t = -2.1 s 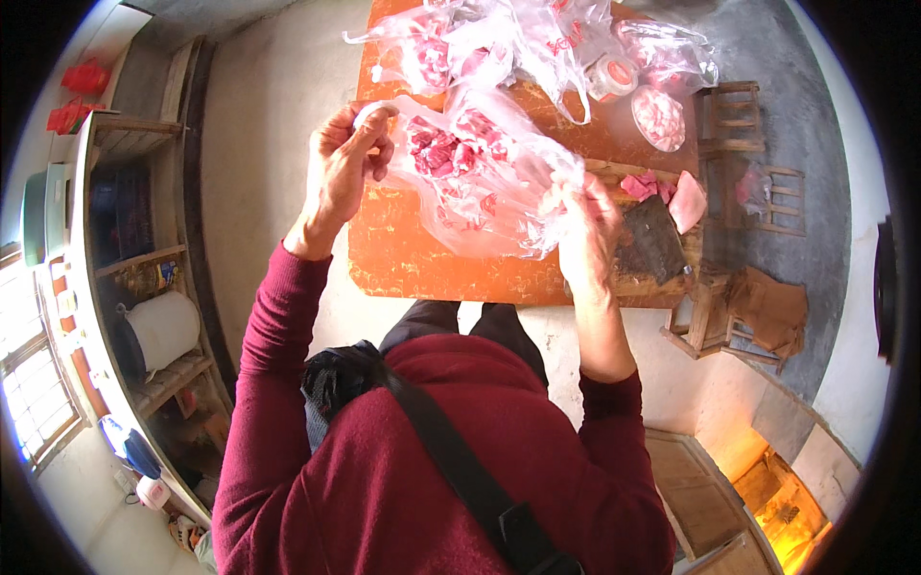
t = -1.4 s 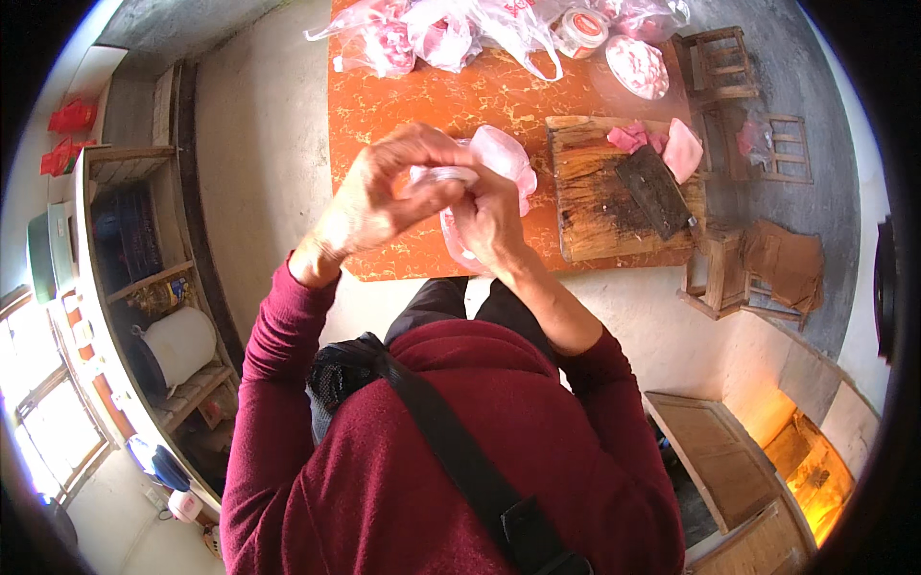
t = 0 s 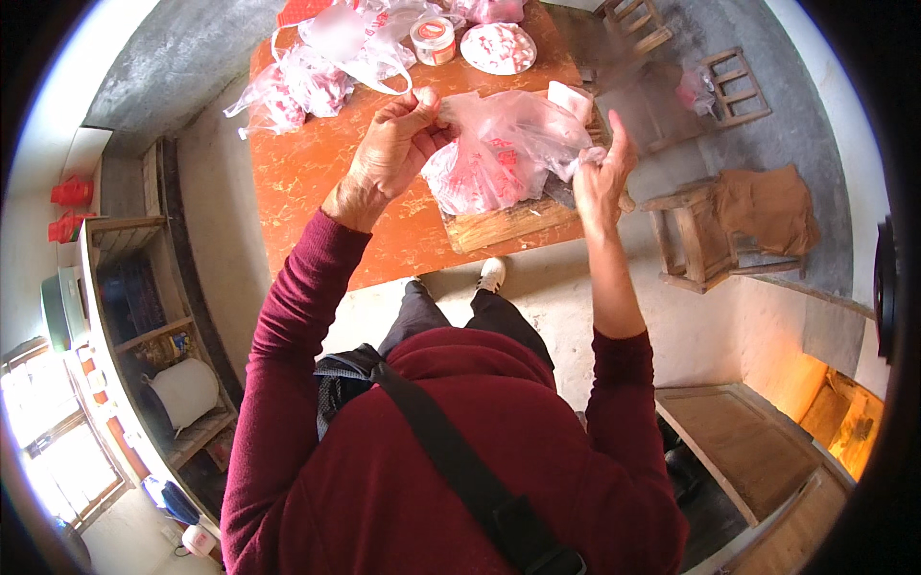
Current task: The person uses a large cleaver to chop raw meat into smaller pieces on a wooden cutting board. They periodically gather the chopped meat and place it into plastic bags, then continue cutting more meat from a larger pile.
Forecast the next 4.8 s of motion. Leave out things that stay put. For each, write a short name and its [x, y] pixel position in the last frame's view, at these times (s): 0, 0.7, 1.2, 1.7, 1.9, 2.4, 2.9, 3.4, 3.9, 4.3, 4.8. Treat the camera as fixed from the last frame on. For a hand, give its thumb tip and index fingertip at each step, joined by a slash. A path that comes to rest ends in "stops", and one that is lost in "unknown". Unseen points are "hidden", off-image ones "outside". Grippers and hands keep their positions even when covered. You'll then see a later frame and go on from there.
translucent plastic bag: [504, 144] [505, 142] [539, 136] [558, 96] [562, 78] [573, 59] [499, 49] [336, 180] [323, 200] stops
large cleaver: [561, 191] [561, 191] [561, 191] [561, 191] [561, 191] [561, 191] [561, 191] [561, 191] [561, 191] [548, 159] [547, 178]
pile of raw meat: [482, 172] [485, 174] [509, 179] [492, 182] stops
left hand: [432, 98]/[435, 102] [467, 177]/[462, 159] [484, 127]/[487, 123] [483, 101]/[488, 94] [473, 84]/[472, 76] [437, 51]/[458, 22] [362, 54]/[377, 28] [283, 228]/[287, 228] [267, 236]/[243, 236] [371, 158]/[356, 139] [581, 120]/[545, 100]
right hand: [596, 150]/[610, 112] [491, 128]/[483, 102] [572, 108]/[584, 102] [510, 124]/[519, 112] [515, 106]/[517, 98] [536, 83]/[539, 73] [509, 64]/[514, 52] [503, 187]/[498, 184] [559, 204]/[558, 199] [597, 187]/[605, 175] [592, 194]/[597, 179]

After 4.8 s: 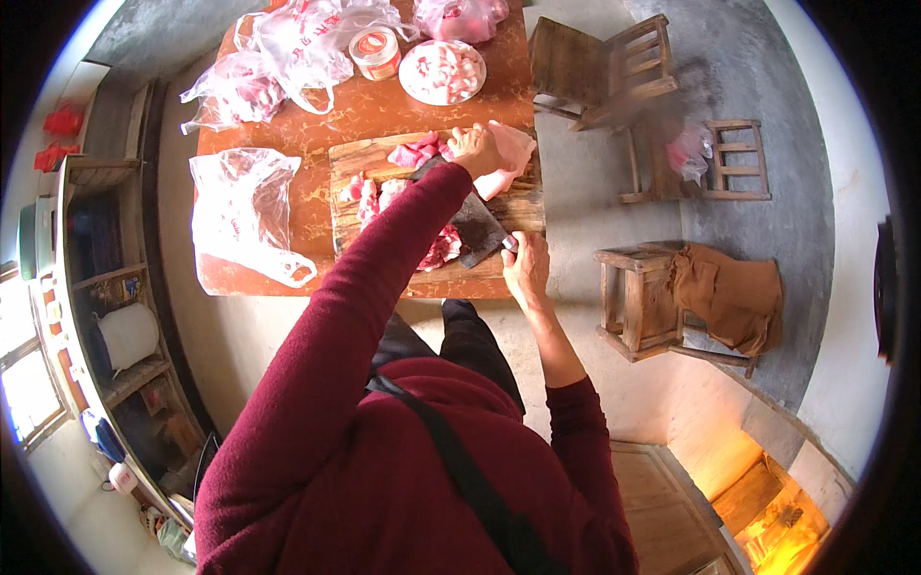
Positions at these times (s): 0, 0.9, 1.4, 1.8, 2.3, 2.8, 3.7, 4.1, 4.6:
translucent plastic bag: [247, 208] [247, 208] [230, 202] [224, 182] [235, 191] [256, 188] [244, 203] stops
large cleaver: [469, 218] [451, 196] [451, 196] [451, 196] [451, 196] [451, 196] [465, 208] [500, 212] [511, 170]
pale slab of pork fat: [504, 155] [300, 219] [280, 215] [261, 206] [244, 197] [261, 187] hidden hidden hidden
pile of raw meat: [383, 201] [383, 201] [383, 201] [383, 201] [383, 201] [383, 201] [397, 235] [407, 237] [383, 227]
left hand: [517, 167]/[485, 135] [298, 219]/[299, 190] [264, 207]/[276, 198] [244, 196]/[255, 194] [223, 192]/[229, 186] [236, 235]/[221, 218] [407, 214]/[400, 181] [419, 210]/[411, 178] [456, 237]/[449, 227]
right hand: [507, 250]/[515, 236] [362, 169]/[352, 162] [300, 175]/[293, 180] [280, 194]/[272, 196] [256, 182]/[245, 177] [292, 246]/[280, 232] [516, 251]/[515, 236] [546, 271]/[550, 260] [538, 254]/[544, 248]

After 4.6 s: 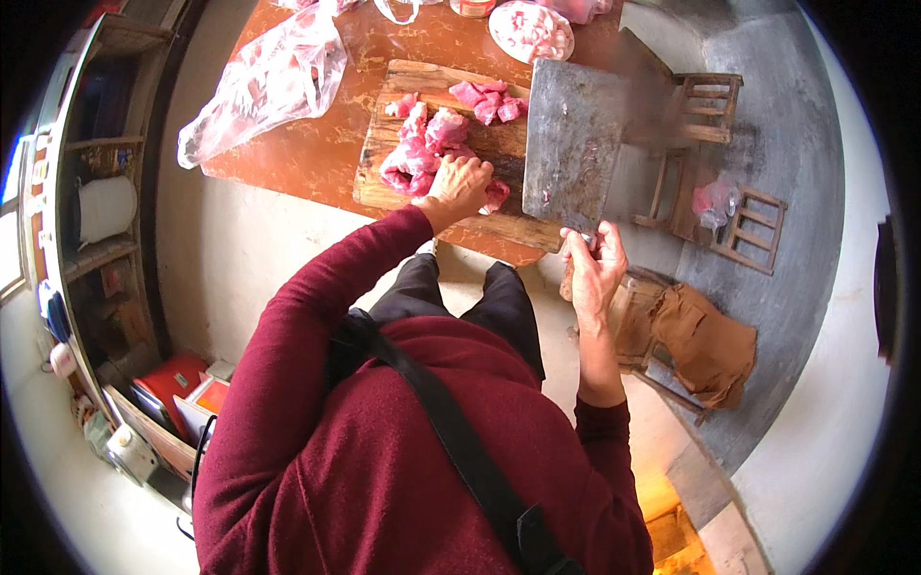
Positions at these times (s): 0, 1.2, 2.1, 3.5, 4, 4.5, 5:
large cleaver: [573, 144] [568, 99] [532, 167] [510, 192] [477, 192] [535, 183] [462, 200]
ragged marbled meat chunk: [491, 194] [505, 155] [493, 190] [496, 184] [490, 182] [506, 166] [503, 168]
left hand: [485, 189]/[482, 177] [501, 140]/[487, 138] [498, 199]/[468, 197] [516, 198]/[505, 197] [515, 199]/[502, 197] [518, 201]/[503, 197] [522, 195]/[509, 188]
right hand: [572, 231]/[579, 228] [610, 165]/[611, 162] [597, 166]/[588, 162] [569, 183]/[545, 172] [550, 180]/[542, 176] [600, 176]/[597, 170] [539, 185]/[521, 180]

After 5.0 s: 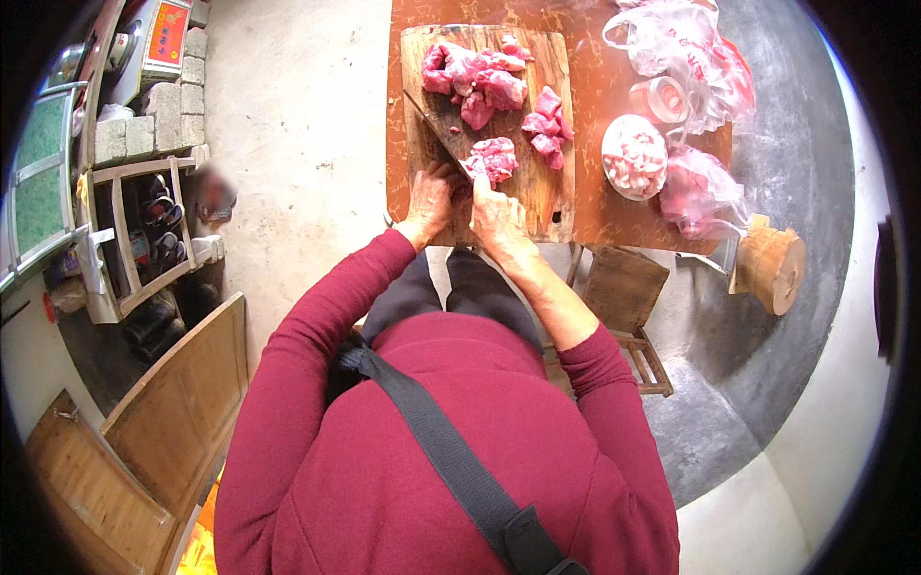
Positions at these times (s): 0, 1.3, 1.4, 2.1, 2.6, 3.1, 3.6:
large cleaver: [439, 137] [568, 171] [569, 170] [492, 168] [501, 171] [458, 130] [534, 182]
ragged marbled meat chunk: [488, 161] [512, 155] [509, 151] [470, 160] [464, 185] [466, 171] [478, 159]
left hand: [466, 194]/[469, 179] [513, 157]/[512, 162] [503, 145]/[509, 149] [448, 161]/[442, 159] [468, 186]/[470, 177] [475, 183]/[477, 182] [489, 187]/[483, 172]
right hand: [484, 204]/[482, 184] [565, 248]/[572, 242] [565, 248]/[570, 241] [519, 235]/[526, 230] [529, 238]/[535, 235] [500, 198]/[499, 190] [554, 249]/[556, 245]

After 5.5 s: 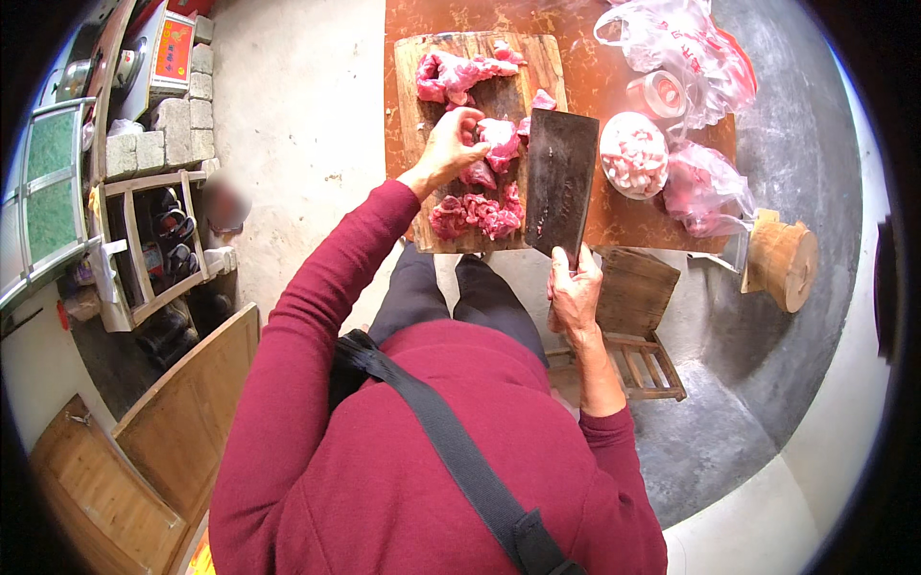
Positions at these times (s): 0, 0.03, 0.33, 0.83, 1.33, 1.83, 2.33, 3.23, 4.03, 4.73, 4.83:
large cleaver: [561, 180] [562, 180] [572, 188] [567, 185] [536, 171] [513, 149] [515, 152] [490, 190] [468, 160] [436, 136] [445, 146]
rounded pink meat chunk: [498, 141] [498, 141] [498, 144] [475, 121] [455, 120] [446, 126] [458, 121] [432, 138] [433, 149] stops
left hand: [487, 145]/[485, 120] [489, 146]/[493, 119] [488, 156]/[499, 128] [466, 100]/[490, 107] [448, 124]/[462, 119] [437, 146]/[421, 121] [457, 139]/[457, 113] [442, 151]/[428, 132] [450, 152]/[434, 139] [452, 158]/[433, 146] [453, 159]/[433, 148]
right hand: [557, 250]/[558, 253] [557, 250]/[558, 253] [562, 259]/[560, 262] [557, 257]/[558, 259] [542, 246]/[542, 248] [526, 223]/[526, 221] [534, 224]/[537, 222] [546, 240]/[554, 238] [521, 220]/[529, 217] [505, 192]/[507, 187] [507, 196]/[512, 190]

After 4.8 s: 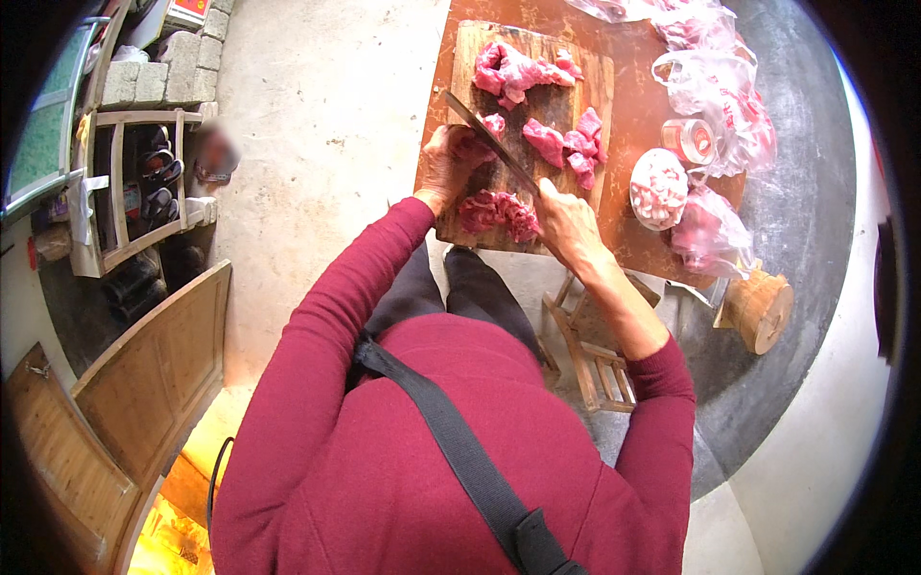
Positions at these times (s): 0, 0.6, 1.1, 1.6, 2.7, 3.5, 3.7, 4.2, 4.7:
large cleaver: [491, 139] [492, 142] [480, 120] [498, 132] [492, 131] [560, 145] [553, 157] [500, 156] [500, 152]
rounded pink meat chunk: [479, 138] [486, 139] [484, 128] [485, 124] [481, 141] [482, 126] [485, 133] [469, 158] [470, 153]
left hand: [492, 153]/[475, 138] [497, 156]/[485, 141] [489, 148]/[481, 131] [488, 136]/[475, 117] [483, 153]/[480, 132] [466, 103]/[486, 114] [485, 131]/[491, 128] [473, 152]/[470, 155] [463, 151]/[461, 155]
right hand: [542, 203]/[548, 198] [540, 200]/[543, 196] [528, 179]/[532, 175] [538, 190]/[541, 184] [535, 195]/[537, 186] [570, 216]/[572, 215] [565, 226]/[567, 225] [545, 224]/[547, 218] [545, 217]/[546, 209]

